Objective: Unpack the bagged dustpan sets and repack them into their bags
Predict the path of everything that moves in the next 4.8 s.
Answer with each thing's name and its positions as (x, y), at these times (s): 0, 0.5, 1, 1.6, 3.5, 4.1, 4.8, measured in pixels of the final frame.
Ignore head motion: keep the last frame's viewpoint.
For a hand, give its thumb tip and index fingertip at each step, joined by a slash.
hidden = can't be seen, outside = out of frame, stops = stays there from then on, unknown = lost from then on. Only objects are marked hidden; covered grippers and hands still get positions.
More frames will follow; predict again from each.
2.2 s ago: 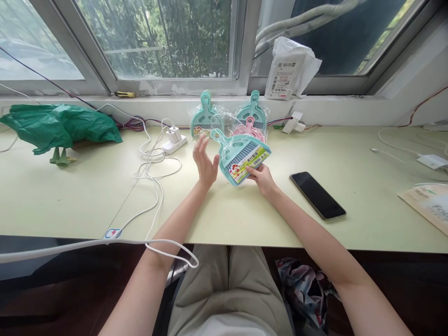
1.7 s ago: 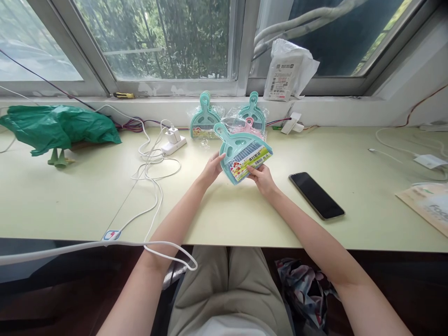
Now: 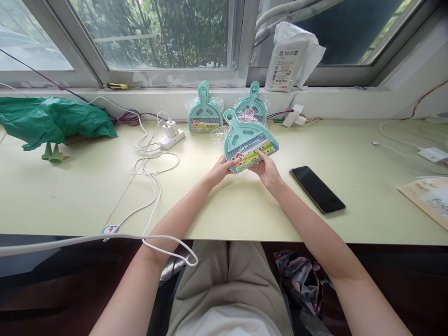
bagged teal dustpan set: (249, 146) (249, 144) (249, 144) (250, 141) (239, 147) (239, 148) (247, 142)
left hand: (240, 161)/(240, 155) (239, 162)/(239, 153) (238, 161)/(238, 152) (246, 167)/(251, 161) unknown
right hand: (256, 152)/(253, 152) (262, 149)/(257, 151) (266, 147)/(256, 149) (255, 155)/(257, 151) (246, 162)/(245, 158) (246, 162)/(244, 158) (252, 156)/(253, 153)

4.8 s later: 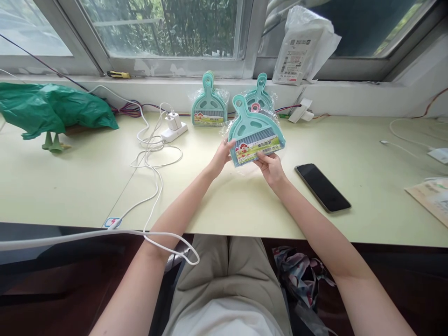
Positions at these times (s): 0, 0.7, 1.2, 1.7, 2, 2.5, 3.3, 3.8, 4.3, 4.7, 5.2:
bagged teal dustpan set: (253, 136) (255, 136) (254, 137) (252, 139) (243, 138) (237, 138) (244, 142) (247, 141) (247, 143) (250, 141) (251, 138)
left hand: (231, 138)/(239, 135) (243, 154)/(242, 148) (241, 154)/(240, 145) (240, 156)/(239, 146) (232, 153)/(232, 143) (224, 151)/(226, 144) (231, 158)/(232, 150) (234, 160)/(236, 151) (233, 161)/(236, 149) (237, 151)/(236, 142) (236, 150)/(236, 147)
right hand: (258, 152)/(259, 148) (258, 152)/(261, 148) (258, 153)/(261, 149) (258, 152)/(257, 151) (263, 148)/(257, 154) (260, 153)/(259, 141) (270, 146)/(266, 146) (269, 147)/(273, 137) (266, 149)/(265, 147) (270, 148)/(268, 145) (269, 148)/(269, 144)

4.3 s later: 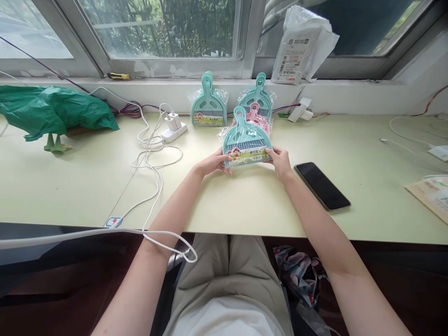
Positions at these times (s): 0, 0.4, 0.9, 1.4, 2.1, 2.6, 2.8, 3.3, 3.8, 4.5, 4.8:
left hand: (233, 160)/(235, 148) (236, 150)/(236, 141) (236, 150)/(235, 146) (233, 149)/(230, 144) (237, 152)/(229, 144) (233, 148)/(229, 143) (233, 147)/(231, 143) (229, 148)/(231, 142) (229, 151)/(228, 151) stops
right hand: (265, 148)/(264, 146) (269, 147)/(267, 144) (268, 147)/(268, 144) (264, 146)/(266, 142) (255, 152)/(266, 145) (258, 150)/(263, 145) (259, 150)/(261, 146) (263, 149)/(265, 146) (259, 151)/(263, 147) stops

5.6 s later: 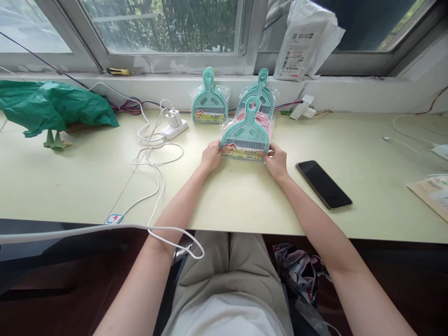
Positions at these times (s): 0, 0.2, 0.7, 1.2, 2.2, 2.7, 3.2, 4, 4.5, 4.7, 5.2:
bagged teal dustpan set: (246, 136) (242, 139) (211, 120) (208, 109) stops
left hand: (224, 147)/(223, 149) (218, 147)/(220, 146) (192, 145)/(191, 137) (197, 144)/(201, 141) (201, 144)/(206, 143) stops
right hand: (258, 150)/(261, 149) (255, 150)/(257, 150) (227, 132)/(226, 128) (224, 123)/(225, 117) (224, 123)/(228, 114) (222, 122)/(229, 107) (205, 131)/(205, 129) (210, 130)/(203, 118) (204, 134)/(195, 123) (204, 135)/(194, 125) (216, 132)/(207, 131)

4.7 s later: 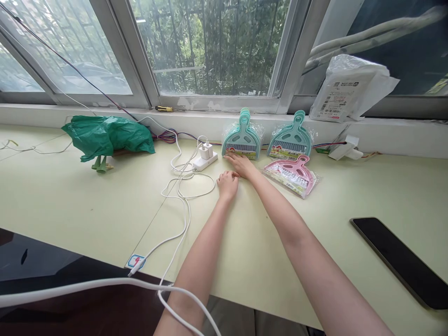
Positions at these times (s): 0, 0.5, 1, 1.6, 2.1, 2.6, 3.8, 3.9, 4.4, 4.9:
pink dustpan: (292, 175) (292, 175) (292, 175) (297, 217) (307, 222) (291, 197) (313, 206) (312, 207) (318, 226) (323, 207)
pink hand brush: (293, 173) (293, 173) (293, 173) (293, 210) (300, 214) (284, 193) (306, 202) (305, 202) (308, 222) (313, 202)
clear plastic bag: (291, 176) (291, 176) (291, 176) (295, 217) (300, 219) (284, 194) (294, 197) (293, 197) (281, 209) (219, 169)
colorful paper label: (288, 179) (288, 179) (288, 179) (293, 226) (295, 229) (288, 200) (304, 201) (304, 201) (301, 214) (311, 201)
left hand: (235, 177)/(239, 177) (234, 177)/(239, 177) (234, 176)/(239, 176) (265, 185)/(265, 182) (265, 192)/(265, 187) (257, 180)/(253, 172) (257, 184)/(255, 176) (256, 182)/(254, 175) (258, 180)/(256, 182) (204, 173)/(199, 162)
right hand: (234, 166)/(225, 156) (248, 166)/(238, 164) (311, 179)/(324, 174) (305, 195)/(302, 183) (305, 199)/(299, 192) (291, 200)/(286, 198) (306, 196)/(305, 188) (307, 196)/(306, 188) (300, 206)/(293, 192) (313, 196)/(311, 187)

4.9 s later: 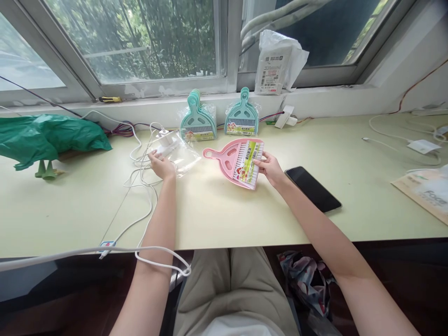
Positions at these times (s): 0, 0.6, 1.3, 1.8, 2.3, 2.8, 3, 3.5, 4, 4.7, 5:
pink dustpan: (239, 162) (242, 159) (228, 164) (239, 174) (243, 183) (245, 184) (244, 183) (243, 184) (243, 185) (227, 182) (224, 182)
pink hand brush: (235, 161) (238, 157) (226, 162) (236, 171) (240, 177) (242, 176) (243, 174) (245, 175) (247, 175) (277, 164) (259, 178)
colorful paper label: (248, 163) (249, 162) (260, 155) (284, 153) stops
left hand: (165, 160)/(158, 151) (224, 156)/(228, 155) (210, 153)/(214, 160) (222, 158)/(227, 161) (231, 165)/(235, 167) (233, 162)/(237, 169) (234, 161)/(239, 166) (234, 164)/(237, 168) (232, 168)/(236, 167) (213, 168)/(216, 172) (211, 170)/(214, 167)
right hand: (252, 160)/(254, 154) (252, 161)/(254, 155) (267, 157)/(263, 157) (270, 156)/(266, 155) (240, 169)/(242, 172) (246, 166)/(246, 171) (248, 165)/(247, 170) (242, 166)/(247, 170) (243, 167)/(249, 169) (270, 155)/(274, 162) (256, 170)/(260, 170)

